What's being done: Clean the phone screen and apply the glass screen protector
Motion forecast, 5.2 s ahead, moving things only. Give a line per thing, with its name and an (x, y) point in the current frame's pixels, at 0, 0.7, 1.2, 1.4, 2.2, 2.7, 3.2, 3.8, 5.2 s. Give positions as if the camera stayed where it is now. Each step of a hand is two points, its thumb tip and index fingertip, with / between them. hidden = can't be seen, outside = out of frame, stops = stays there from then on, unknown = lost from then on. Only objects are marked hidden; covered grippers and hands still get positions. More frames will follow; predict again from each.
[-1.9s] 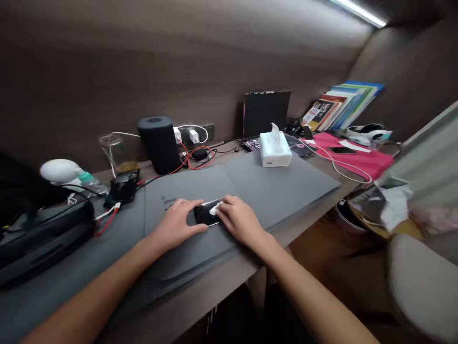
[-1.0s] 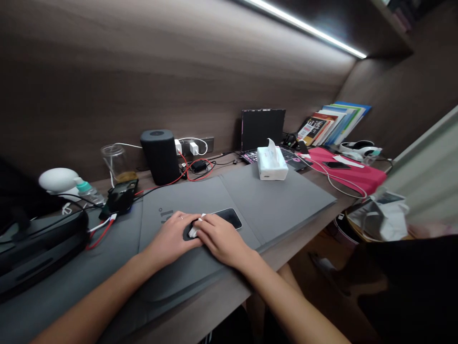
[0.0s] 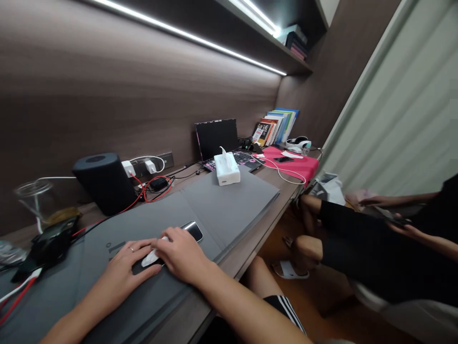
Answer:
crumpled white tissue: (151, 257) (150, 251) (152, 256) (153, 255) (163, 241) (151, 244) (171, 235) (180, 230) (151, 247)
left hand: (158, 263)/(160, 248) (157, 259)/(163, 238) (158, 260)/(164, 245) (159, 261)/(164, 246) (157, 259)/(158, 235) stops
right hand: (156, 251)/(151, 245) (158, 247)/(152, 248) (153, 257)/(157, 252) (155, 254)/(156, 248) (165, 240)/(168, 243) (155, 243)/(159, 245) (172, 232)/(177, 237) (182, 229)/(183, 233) (154, 247)/(159, 251)

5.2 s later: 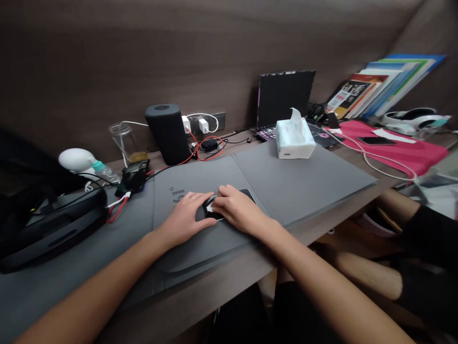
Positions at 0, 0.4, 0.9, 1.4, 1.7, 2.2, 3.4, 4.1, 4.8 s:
crumpled white tissue: (210, 206) (226, 203) (237, 200) (222, 201) (240, 197) (236, 199) (214, 201) (216, 202) (231, 204)
right hand: (213, 207)/(216, 211) (228, 212)/(222, 209) (228, 225)/(229, 205) (210, 228)/(216, 210) (221, 220)/(232, 202) (226, 220)/(228, 206) (199, 246)/(204, 208) (205, 219)/(207, 218) (242, 214)/(223, 212)

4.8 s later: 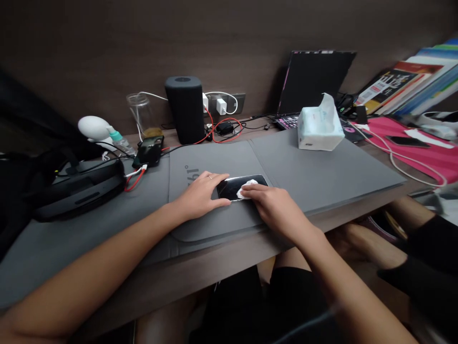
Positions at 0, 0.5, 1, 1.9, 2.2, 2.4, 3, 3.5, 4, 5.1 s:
crumpled white tissue: (247, 188) (256, 187) (220, 191) (255, 184) (220, 190) (236, 190) (237, 191) (227, 193) (248, 166) (256, 163)
right hand: (257, 199)/(238, 195) (270, 194)/(250, 191) (231, 200)/(223, 202) (264, 187)/(254, 190) (231, 198)/(224, 197) (248, 194)/(241, 194) (249, 193)/(245, 195) (236, 197)/(234, 199) (244, 173)/(239, 166) (210, 198)/(217, 181)

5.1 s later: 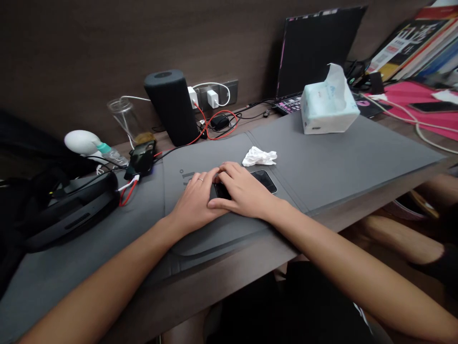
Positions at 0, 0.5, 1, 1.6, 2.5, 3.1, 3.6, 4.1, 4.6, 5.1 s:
crumpled white tissue: (259, 157) (259, 157) (259, 157) (259, 157) (278, 162) (256, 173) (222, 189) (238, 175) (261, 182) (215, 187)
clear glass screen protector: (246, 184) (246, 184) (246, 181) (233, 169) (226, 166) stops
left hand: (230, 205)/(223, 171) (231, 204)/(223, 171) (231, 204)/(225, 167) (215, 174)/(213, 165) (231, 201)/(226, 181) (231, 205)/(229, 178) (231, 205)/(229, 177) (237, 205)/(227, 171) (210, 193)/(224, 169) (208, 190)/(222, 167)
right hand: (207, 205)/(215, 184) (208, 207)/(214, 184) (208, 207)/(213, 179) (257, 166)/(251, 168) (284, 163)/(281, 165) (257, 177)/(260, 184) (230, 195)/(229, 198) (244, 180)/(243, 185) (266, 187)/(262, 190) (221, 194)/(219, 198)

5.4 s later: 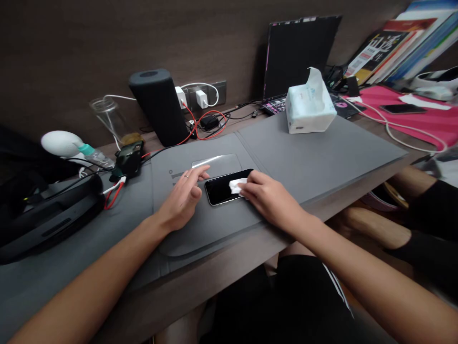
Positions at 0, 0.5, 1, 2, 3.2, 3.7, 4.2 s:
crumpled white tissue: (238, 185) (207, 188) (248, 178) (248, 167) (257, 141) stops
clear glass screen protector: (215, 165) (215, 165) (215, 165) (215, 165) (220, 160) (232, 183) (231, 182)
left hand: (197, 188)/(212, 167) (197, 187)/(212, 167) (198, 188)/(214, 168) (201, 191)/(217, 170) (187, 165)/(184, 148) (223, 199)/(212, 167) (221, 199)/(220, 177)
right hand: (243, 190)/(239, 193) (211, 193)/(212, 200) (252, 181)/(251, 186) (251, 168)/(252, 176) (237, 154)/(243, 154) (260, 190)/(250, 187) (259, 193)/(247, 187)

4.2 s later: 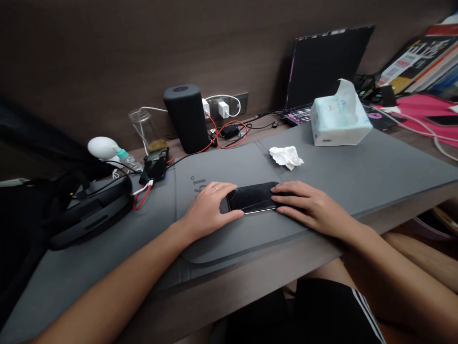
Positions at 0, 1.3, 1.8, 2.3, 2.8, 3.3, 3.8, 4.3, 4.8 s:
right hand: (282, 209)/(269, 201) (282, 207)/(267, 201) (282, 210)/(268, 201) (277, 208)/(267, 182) (278, 202)/(266, 187) (256, 225)/(249, 201) (244, 230)/(247, 202) (277, 223)/(274, 199) (294, 187)/(281, 173)

